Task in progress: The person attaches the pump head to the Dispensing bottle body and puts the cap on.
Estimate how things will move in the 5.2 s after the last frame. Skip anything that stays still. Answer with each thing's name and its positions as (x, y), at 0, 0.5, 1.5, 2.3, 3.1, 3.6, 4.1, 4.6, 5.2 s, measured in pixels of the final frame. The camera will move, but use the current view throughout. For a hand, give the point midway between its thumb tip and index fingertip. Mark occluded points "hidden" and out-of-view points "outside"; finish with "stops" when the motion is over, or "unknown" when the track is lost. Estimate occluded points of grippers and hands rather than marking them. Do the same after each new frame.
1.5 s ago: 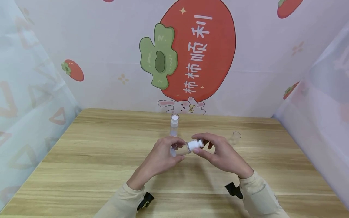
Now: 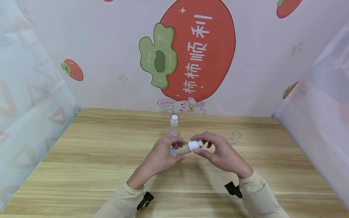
right hand: (190, 147) (190, 146) (191, 146) (190, 146) (190, 147) (190, 148) (190, 148) (207, 141) (230, 131)

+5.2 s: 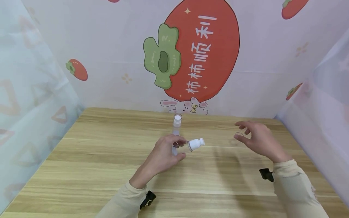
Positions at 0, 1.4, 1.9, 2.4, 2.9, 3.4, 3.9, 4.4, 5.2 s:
clear plastic cap: (237, 139) (238, 138) (237, 138) (237, 135) (231, 134) (219, 137) (214, 139) (211, 139) (209, 141)
right hand: (233, 132) (233, 138) (233, 139) (232, 135) (225, 133) (217, 137) (214, 139) (210, 140) (207, 141)

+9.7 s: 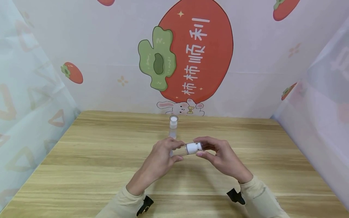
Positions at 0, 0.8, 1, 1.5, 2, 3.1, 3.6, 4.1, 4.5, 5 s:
white pump head: (194, 148) (194, 147) (194, 147) (193, 147) (193, 147) (194, 148) (194, 149) (190, 145) (186, 141) (180, 139)
clear plastic cap: (195, 148) (195, 147) (195, 147) (195, 147) (194, 147) (195, 148) (195, 149) (191, 145) (187, 141) (181, 139)
left hand: (182, 154) (183, 152) (182, 152) (182, 152) (182, 152) (183, 155) (183, 155) (178, 153) (176, 151) (173, 149)
right hand: (193, 149) (193, 149) (193, 149) (192, 149) (192, 150) (192, 149) (193, 149) (200, 144) stops

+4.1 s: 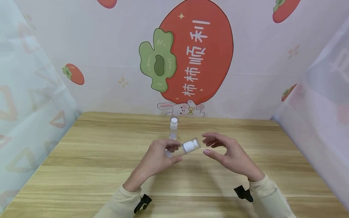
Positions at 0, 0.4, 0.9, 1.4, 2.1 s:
white pump head: (190, 145) (187, 142) (181, 140) (178, 141) (176, 143)
clear plastic cap: (191, 145) (188, 141) (181, 140) (178, 140) (176, 142)
right hand: (201, 145) (202, 145) (201, 147) (199, 150) (196, 153)

